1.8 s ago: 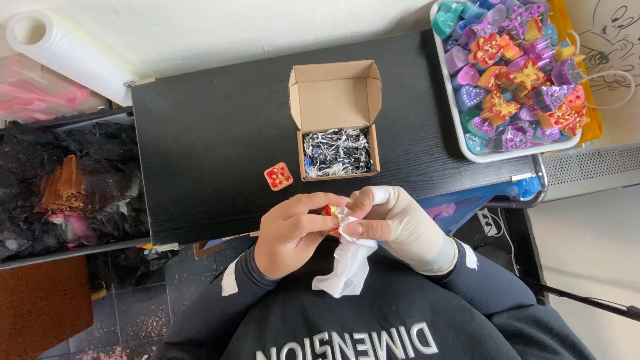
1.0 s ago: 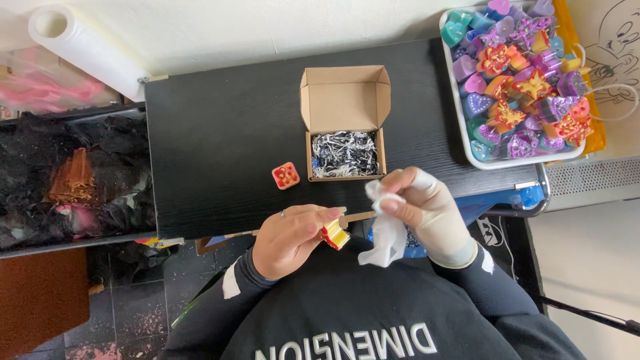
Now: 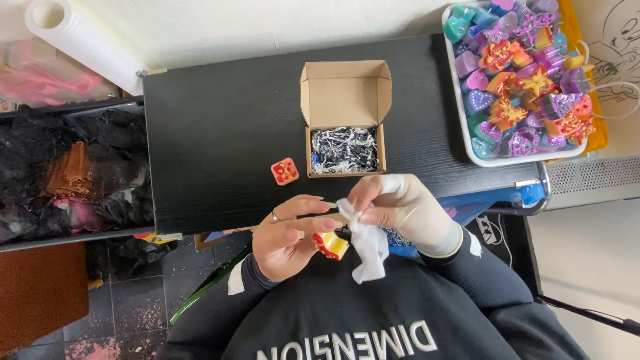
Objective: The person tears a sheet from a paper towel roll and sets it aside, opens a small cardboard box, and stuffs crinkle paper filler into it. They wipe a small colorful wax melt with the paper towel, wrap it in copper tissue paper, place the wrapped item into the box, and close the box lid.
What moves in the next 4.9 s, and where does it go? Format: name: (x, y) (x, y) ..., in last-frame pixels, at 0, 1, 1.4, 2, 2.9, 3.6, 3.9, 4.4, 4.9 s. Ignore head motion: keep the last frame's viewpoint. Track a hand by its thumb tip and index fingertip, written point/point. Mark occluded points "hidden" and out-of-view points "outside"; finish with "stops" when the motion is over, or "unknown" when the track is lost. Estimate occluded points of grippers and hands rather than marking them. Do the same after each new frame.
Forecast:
white paper towel sheet: (367, 245) (359, 269) (359, 263) (346, 270) (443, 146) (448, 125) (446, 119) (433, 136) (433, 136)
small red and yellow wax melt: (330, 245) (337, 249) (333, 245) (331, 245) (260, 200) (258, 193) (257, 191) (263, 194) (263, 194)
left hand: (331, 237)/(299, 227) (340, 247)/(316, 232) (338, 241)/(311, 226) (338, 247)/(320, 223) (267, 207)/(242, 184) (266, 198)/(239, 176) (265, 197)/(240, 176) (269, 203)/(244, 177) (147, 205)/(130, 195)
right hand: (358, 219)/(359, 211) (349, 239)/(356, 217) (352, 224)/(362, 211) (344, 239)/(357, 225) (416, 163)/(421, 166) (417, 161)/(432, 126) (424, 155)/(442, 122) (417, 165)/(421, 137) (384, 170)/(387, 169)

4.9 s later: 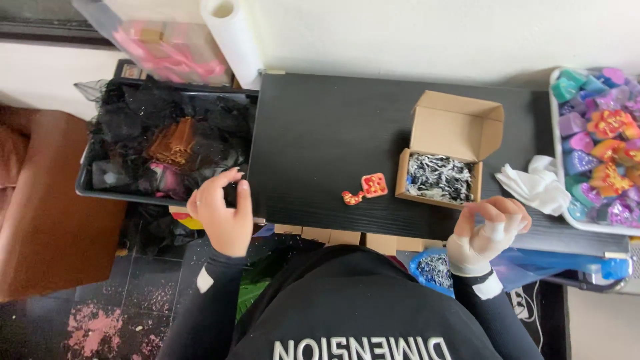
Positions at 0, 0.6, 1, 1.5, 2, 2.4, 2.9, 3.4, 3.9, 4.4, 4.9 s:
copper organza drawstring bag: hidden hidden hidden (137, 141) (198, 158) (153, 161) (243, 177) (275, 222) (299, 211) (347, 200) (352, 228)
black organza bag: hidden hidden hidden hidden hidden (174, 137) (283, 178) (341, 165) (289, 158) (247, 155) (214, 152)
left hand: (247, 184)/(237, 171) (187, 153)/(177, 150) (161, 147)/(151, 151) (127, 143)/(111, 148) (196, 161)/(201, 148) (131, 154)/(128, 138) (222, 171)/(218, 156) (260, 193)/(262, 173) (292, 199)/(282, 167) (200, 153)/(197, 147) (257, 169)/(254, 154)
right hand: (466, 209)/(473, 208) (455, 210)/(456, 205) (461, 204)/(461, 202) (463, 205)/(464, 201) (464, 203)/(464, 199) (466, 207)/(466, 203) (347, 230)/(334, 203) (356, 189)/(342, 153) (318, 226)/(319, 192) (357, 203)/(358, 194) (360, 218)/(353, 213)

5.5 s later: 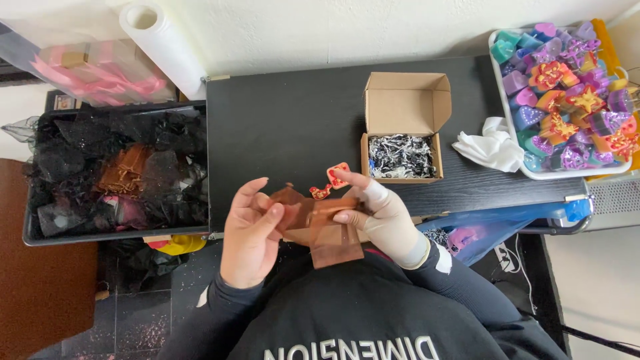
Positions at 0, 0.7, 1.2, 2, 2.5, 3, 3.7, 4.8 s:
small red and yellow wax melt: (319, 192) (319, 192) (319, 192) (319, 192) (319, 192) (319, 192) (319, 192) (332, 206)
copper organza drawstring bag: (335, 232) (362, 251) (390, 251) (397, 238) (376, 259) (348, 246) (322, 233) (306, 206)
copper organza drawstring bag: (291, 210) (318, 258) (350, 261) hidden hidden hidden (292, 190) (262, 181)
left hand: (275, 208)/(266, 180) (343, 231)/(341, 214) (365, 229)/(355, 225) (376, 218)/(381, 210) (374, 245)/(363, 240) (354, 223)/(349, 216) (337, 268)/(325, 200) (305, 221)/(305, 194)
right hand: (337, 220)/(332, 199) (354, 219)/(351, 220) (384, 220)/(383, 220) (407, 254)/(423, 236) (391, 252)/(391, 238) (366, 256)/(377, 236) (341, 254)/(351, 239) (336, 216)/(327, 183)

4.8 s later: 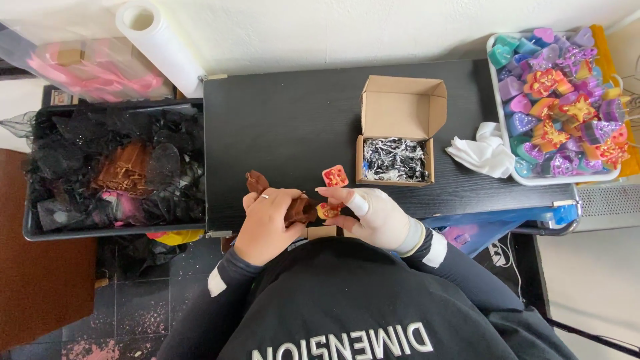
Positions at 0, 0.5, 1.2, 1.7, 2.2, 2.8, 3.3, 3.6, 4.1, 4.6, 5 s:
small red and yellow wax melt: (327, 210) (335, 214) (320, 210) (309, 208) (312, 210) (318, 212) (316, 212) (316, 210) (299, 192) (290, 185) (290, 185)
copper organza drawstring bag: (301, 209) (329, 213) (322, 205) (310, 205) (315, 205) (319, 207) (317, 208) (320, 207) (301, 191) (289, 183) (289, 183)
copper organza drawstring bag: (257, 183) (288, 174) (274, 174) (269, 179) (277, 170) (264, 165) (256, 161) (243, 179) (245, 182) (318, 220) (335, 232)
left hand: (300, 224)/(300, 197) (338, 231)/(335, 201) (331, 208)/(319, 189) (323, 219)/(320, 193) (319, 187)/(322, 181) (312, 169)/(310, 167) (308, 164)/(300, 168) (309, 196)/(290, 178) (311, 199)/(298, 181) (283, 243)/(300, 199) (312, 244)/(324, 205)
right hand: (331, 220)/(322, 188) (354, 217)/(342, 201) (332, 223)/(324, 184) (329, 207)/(321, 179) (325, 208)/(325, 177) (343, 222)/(353, 199) (351, 230)/(352, 208) (346, 223)/(347, 200) (328, 198)/(323, 183) (339, 222)/(332, 203) (340, 222)/(344, 186)

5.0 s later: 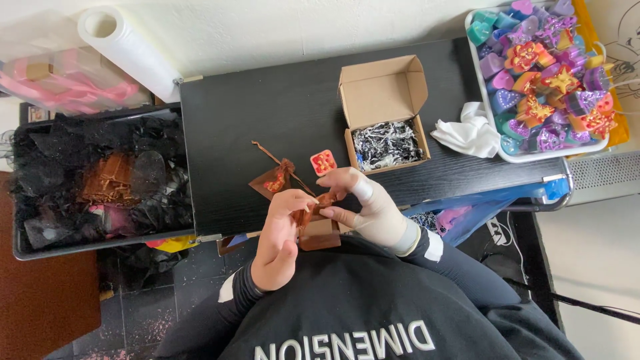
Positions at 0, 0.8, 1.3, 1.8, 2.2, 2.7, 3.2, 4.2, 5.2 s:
square red wax melt: (323, 162) (323, 162) (323, 162) (323, 162) (323, 162) (312, 165) (357, 198) (333, 202) (326, 200)
copper organza drawstring bag: (318, 226) (347, 244) (339, 247) (325, 244) (307, 231) (298, 221) (328, 210) (332, 203) (333, 194)
left hand: (294, 240)/(305, 199) (327, 220)/(322, 213) (326, 215)/(322, 213) (319, 210)/(319, 196) (324, 252)/(317, 190) (307, 233)/(297, 191) (326, 219)/(329, 179) (331, 215)/(330, 176) (329, 185)/(322, 163)
right hand: (323, 216)/(324, 179) (334, 218)/(334, 218) (360, 224)/(368, 226) (337, 243)/(355, 234) (322, 247)/(333, 231) (319, 172)/(303, 148) (354, 212)/(355, 175) (337, 221)/(342, 183) (339, 207)/(337, 181)

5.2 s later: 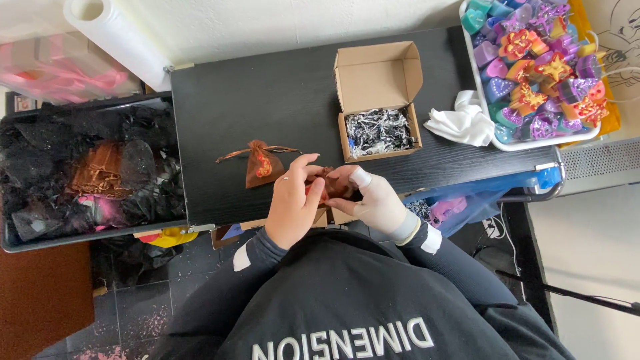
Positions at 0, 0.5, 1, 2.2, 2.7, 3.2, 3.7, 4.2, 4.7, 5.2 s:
square red wax melt: (320, 193) (322, 193) (322, 194) (328, 195) (330, 194) (354, 187) (373, 168) (400, 133) (359, 152) (361, 153)
copper organza drawstring bag: (327, 188) (329, 188) (327, 190) (329, 191) (332, 192) (357, 184) (375, 166) (404, 134) (364, 152) (364, 153)
small cardboard box with filler: (378, 108) (378, 108) (378, 108) (378, 108) (378, 108) (378, 108) (378, 108) (382, 122) (367, 131) (365, 134)
left hand: (323, 179)/(315, 156) (319, 165)/(308, 144) (318, 165)/(307, 149) (323, 175)/(302, 149) (342, 207)/(313, 162) (362, 201)/(346, 158) (387, 186)/(363, 142) (358, 168)/(359, 163) (347, 175)/(344, 159) (355, 162)/(354, 139)
right hand: (333, 200)/(331, 175) (342, 194)/(349, 170) (346, 193)/(354, 172) (336, 189)/(347, 175) (346, 187)/(356, 179) (376, 184)/(373, 168) (374, 175)/(375, 143) (394, 146)/(394, 115) (355, 169)/(354, 138) (357, 165)/(357, 137)

